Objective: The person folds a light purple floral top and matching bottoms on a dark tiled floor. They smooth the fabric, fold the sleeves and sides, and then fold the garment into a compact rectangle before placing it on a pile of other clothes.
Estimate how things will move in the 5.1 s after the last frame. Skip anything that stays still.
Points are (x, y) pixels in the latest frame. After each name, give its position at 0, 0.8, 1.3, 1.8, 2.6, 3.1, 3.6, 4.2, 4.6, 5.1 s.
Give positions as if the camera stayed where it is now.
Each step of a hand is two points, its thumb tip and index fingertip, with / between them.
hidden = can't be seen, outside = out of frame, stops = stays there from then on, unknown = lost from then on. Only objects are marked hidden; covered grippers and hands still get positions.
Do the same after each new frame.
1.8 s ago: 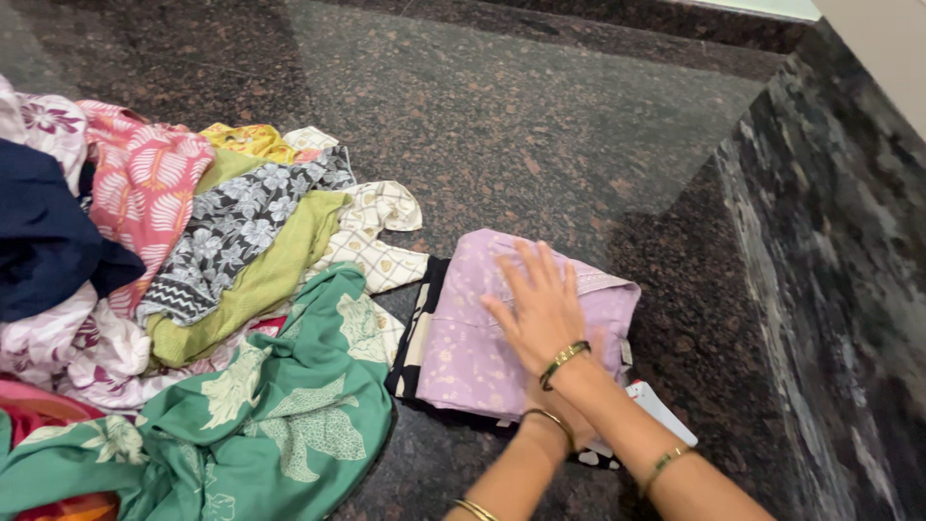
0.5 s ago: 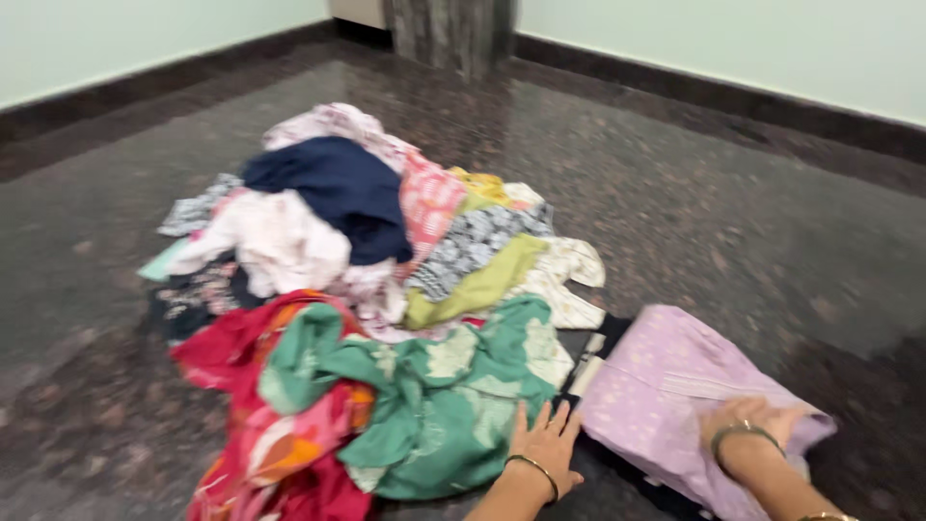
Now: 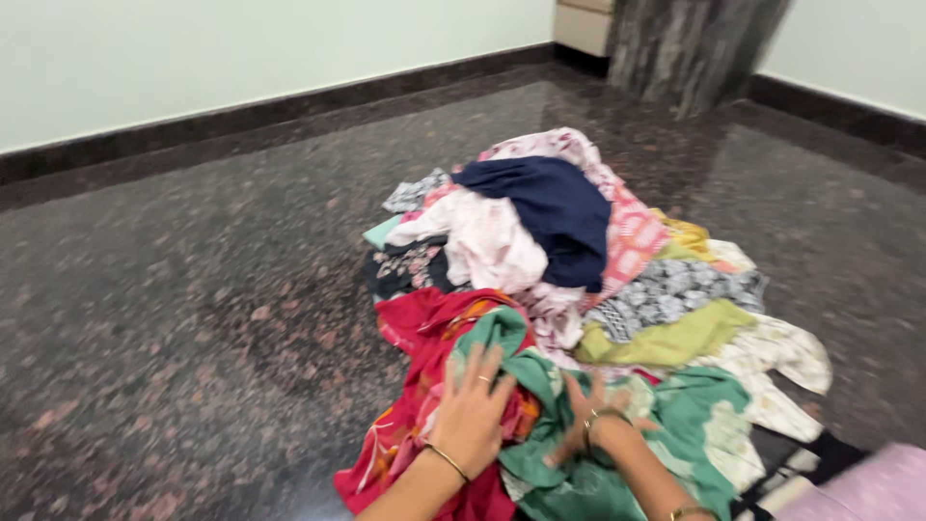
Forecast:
green floral garment: (622, 434) (662, 279) (228, 361) (206, 413) outside (117, 517) (149, 268) (197, 411) (171, 429) (88, 454)
left hand: (500, 429)/(508, 374) (526, 414)/(486, 317) (158, 456)/(174, 442) outside outside outside outside outside/(63, 503) (64, 480)/(57, 423) (36, 485)/(34, 441)
right hand: (552, 464)/(570, 376) (739, 212)/(704, 187) (229, 202)/(263, 208) (314, 372)/(322, 371) outside outside/(215, 520) (307, 251)/(308, 234) (281, 384)/(277, 374) (181, 407)/(171, 389) (77, 419)/(91, 400)

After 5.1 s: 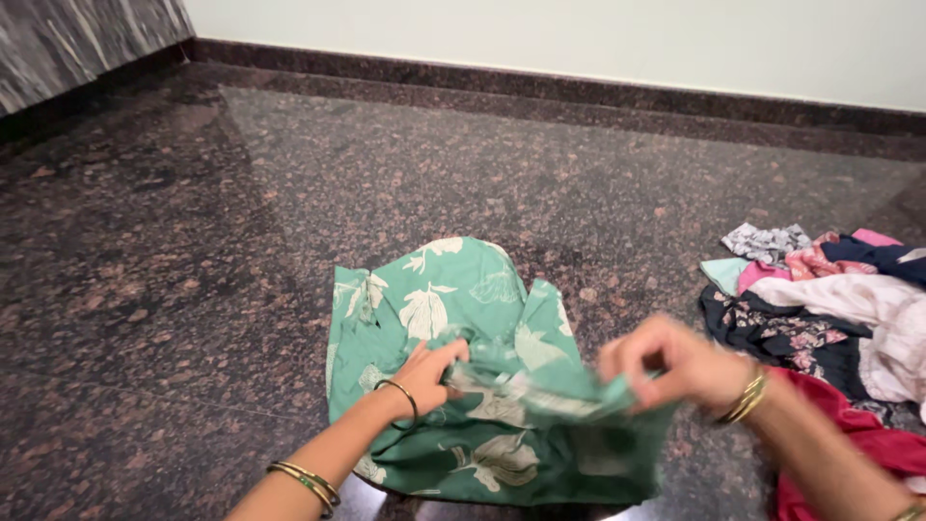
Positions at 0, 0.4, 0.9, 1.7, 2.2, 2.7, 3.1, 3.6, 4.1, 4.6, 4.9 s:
green floral garment: (477, 384) (507, 332) (540, 325) (582, 309) (529, 362) (520, 356) (521, 344) (486, 333) (507, 360) (491, 388) (494, 386)
left hand: (462, 396)/(468, 359) (474, 320)/(457, 319) (591, 205)/(626, 220) (315, 177)/(317, 164) (316, 335)/(320, 297) (418, 398)/(421, 381) (431, 361)/(428, 354) (347, 225)/(353, 221) (292, 193)/(306, 217) (331, 247)/(338, 271) (296, 259)/(307, 280)
right hand: (636, 411)/(649, 398) (629, 254)/(636, 220) (509, 335)/(515, 334) outside (596, 374)/(587, 367) (498, 402)/(496, 383) (500, 359)/(503, 357) (646, 321)/(648, 302) (700, 332)/(682, 329) (512, 420)/(528, 422) (527, 442)/(529, 425)

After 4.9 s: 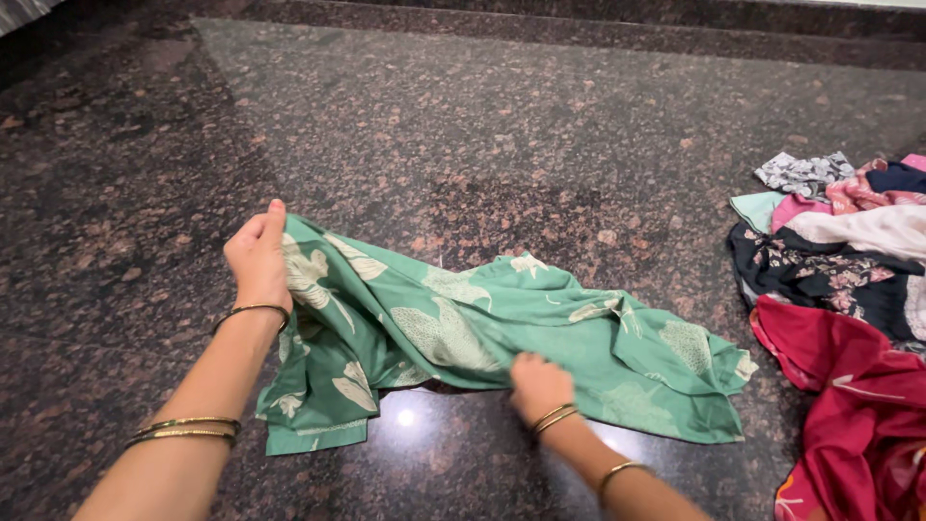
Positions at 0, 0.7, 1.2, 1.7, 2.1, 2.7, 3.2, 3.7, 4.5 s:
green floral garment: (492, 330) (476, 335) (484, 330) (474, 338) (473, 341) (480, 346) (472, 353) (484, 344) (476, 345)
left hand: (277, 205)/(291, 227) (252, 268)/(255, 283) (459, 375)/(480, 360) (541, 424)/(556, 411) (575, 358)/(577, 368) (600, 377)/(578, 372) (617, 350)/(585, 379) (438, 369)/(438, 357) (402, 306)/(401, 302)
right hand: (525, 382)/(528, 366) (693, 343)/(688, 344) (593, 313)/(589, 303) (624, 328)/(636, 315) (617, 282)/(605, 276) (621, 365)/(611, 361) (622, 373)/(631, 367) (744, 362)/(757, 356) (518, 362)/(514, 333)

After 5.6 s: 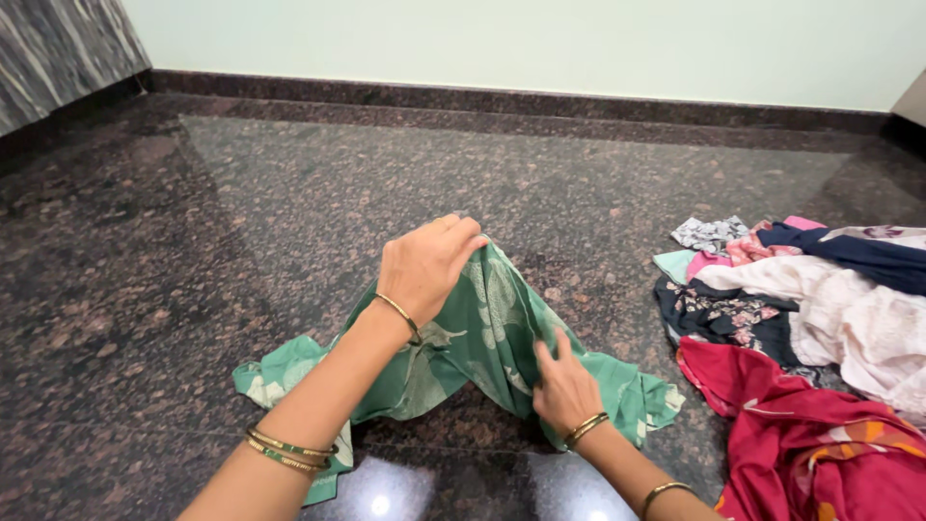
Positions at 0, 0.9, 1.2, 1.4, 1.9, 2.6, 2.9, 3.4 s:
green floral garment: (470, 333) (485, 323) (502, 334) (542, 330) (530, 307) (472, 211) (469, 229) (442, 356)
left hand: (483, 240)/(472, 237) (432, 211)/(413, 210) (430, 277)/(408, 268) (421, 327)/(421, 311) (312, 272)/(288, 261) (169, 121)/(166, 119) (146, 118)/(137, 132) (182, 326)/(171, 346)
right hand: (542, 385)/(537, 349) (646, 315)/(661, 315) (720, 276)/(706, 258) (811, 209)/(794, 198) (879, 185)/(857, 179) (900, 107)/(885, 116) (911, 99)/(906, 100) (692, 229)/(675, 233)

